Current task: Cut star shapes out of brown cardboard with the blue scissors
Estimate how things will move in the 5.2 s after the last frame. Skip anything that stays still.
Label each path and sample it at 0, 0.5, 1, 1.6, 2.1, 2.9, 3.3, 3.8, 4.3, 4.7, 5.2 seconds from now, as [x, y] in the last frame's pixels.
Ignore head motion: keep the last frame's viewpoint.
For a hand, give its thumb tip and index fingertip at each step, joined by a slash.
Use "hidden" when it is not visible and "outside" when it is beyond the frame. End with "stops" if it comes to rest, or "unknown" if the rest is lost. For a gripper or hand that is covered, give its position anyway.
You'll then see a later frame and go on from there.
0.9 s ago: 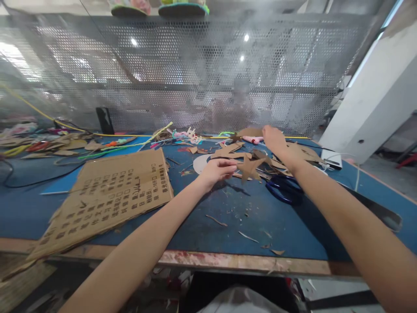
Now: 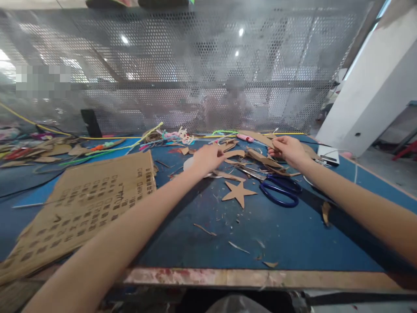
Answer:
brown cardboard star: [238, 192] [238, 192] [238, 192] [238, 192] [240, 188] [241, 147] [242, 151] [238, 149] stops
brown cardboard crescent: [257, 137] [241, 157] [251, 135] [245, 141] stops
oblong brown cardboard piece: hidden hidden [219, 136] [219, 136] [218, 134] [236, 137] [239, 140] [235, 140] [235, 142] stops
left hand: [227, 158]/[224, 160] [218, 156]/[219, 149] [205, 140]/[206, 142] [212, 144]/[214, 142] [214, 147]/[208, 149] [240, 156]/[239, 152] [240, 154]/[241, 156] [237, 151]/[237, 154] [239, 154]/[237, 155] stops
right hand: [271, 144]/[272, 143] [255, 163]/[258, 159] [255, 144]/[260, 148] [250, 140]/[247, 136] [245, 191]/[239, 186] [242, 151]/[246, 161] [240, 157]/[244, 169] [242, 153]/[247, 164] stops

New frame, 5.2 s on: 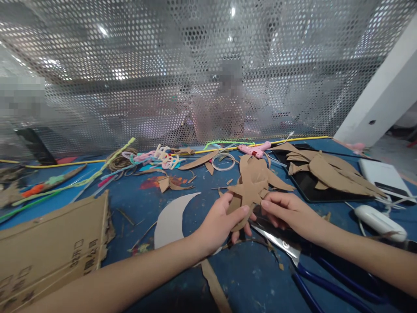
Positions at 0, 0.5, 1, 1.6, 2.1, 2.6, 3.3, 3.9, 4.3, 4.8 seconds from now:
brown cardboard star: [250, 192] [250, 191] [249, 193] [249, 191] [252, 188] [314, 154] outside [405, 174] [399, 173] [382, 179]
grey crescent moon template: [169, 222] [169, 222] [169, 222] [169, 222] [169, 222] [169, 222] [169, 169] [170, 176] stops
oblong brown cardboard piece: [248, 196] [247, 196] [246, 197] [246, 195] [245, 187] [201, 162] stops
left hand: [253, 207]/[249, 201] [253, 207]/[250, 201] [254, 208]/[250, 203] [252, 204]/[249, 201] [251, 206]/[248, 194] outside/[254, 238] [223, 165]/[222, 147] outside outside outside
right hand: [258, 202]/[267, 218] [258, 203]/[266, 219] [258, 204]/[267, 219] [261, 201]/[271, 217] [263, 200]/[275, 218] [333, 173]/[336, 196] unknown

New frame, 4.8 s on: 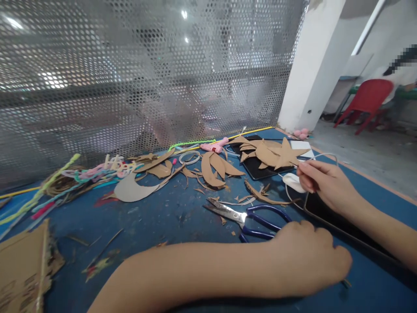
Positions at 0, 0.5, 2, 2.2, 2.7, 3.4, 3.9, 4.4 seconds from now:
brown cardboard star: [287, 156] [286, 157] [287, 155] [287, 156] [287, 155] [189, 199] [165, 230] [165, 230]
small pointed cardboard scrap: [345, 282] [330, 246] hidden hidden hidden hidden hidden hidden
left hand: [329, 256]/[325, 258] [320, 248]/[319, 242] [248, 170]/[245, 170] [210, 140]/[207, 140] [213, 140]/[206, 138] [193, 200]/[192, 195] [220, 225]/[215, 216] [234, 221]/[219, 212]
right hand: [298, 163]/[300, 177] [297, 165]/[300, 179] [299, 163]/[301, 178] [298, 164]/[301, 179] [297, 169]/[297, 183] [383, 248]/[374, 214] [345, 225]/[353, 192] [355, 243]/[348, 213]

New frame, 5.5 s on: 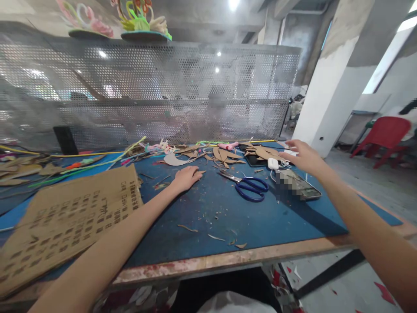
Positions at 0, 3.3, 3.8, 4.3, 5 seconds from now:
large printed cardboard sheet: [75, 217] hidden [245, 197] [244, 203] [224, 167]
right hand: [280, 153]/[283, 145] [313, 173]/[304, 176] [318, 172]/[310, 182] [305, 171]/[304, 172] [248, 162]/[247, 163]

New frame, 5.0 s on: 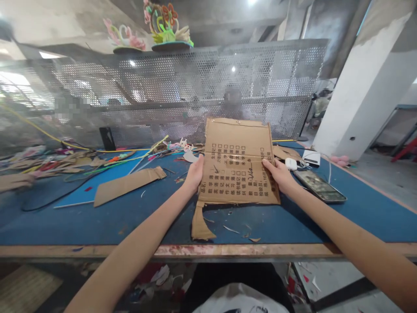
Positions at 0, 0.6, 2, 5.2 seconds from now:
left hand: [204, 153]/[213, 162] [209, 159]/[213, 162] [207, 167]/[209, 166] unknown
right hand: [262, 160]/[261, 160] [269, 156]/[268, 157] [279, 181]/[288, 175] [331, 165]/[332, 160]

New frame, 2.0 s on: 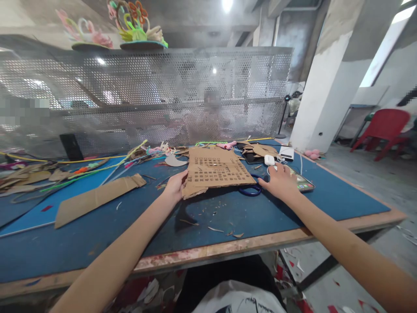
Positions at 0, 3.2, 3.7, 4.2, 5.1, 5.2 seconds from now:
blue-handled scissors: [250, 185] [250, 185] [250, 185] [250, 185] [241, 183] [241, 184]
large printed cardboard sheet: [216, 170] hidden hidden hidden [182, 126] [159, 129]
right hand: [260, 178]/[268, 172] [300, 159]/[302, 155] [275, 175]/[291, 168] [275, 173]/[286, 166] [244, 186]/[245, 182] [248, 187]/[249, 184]

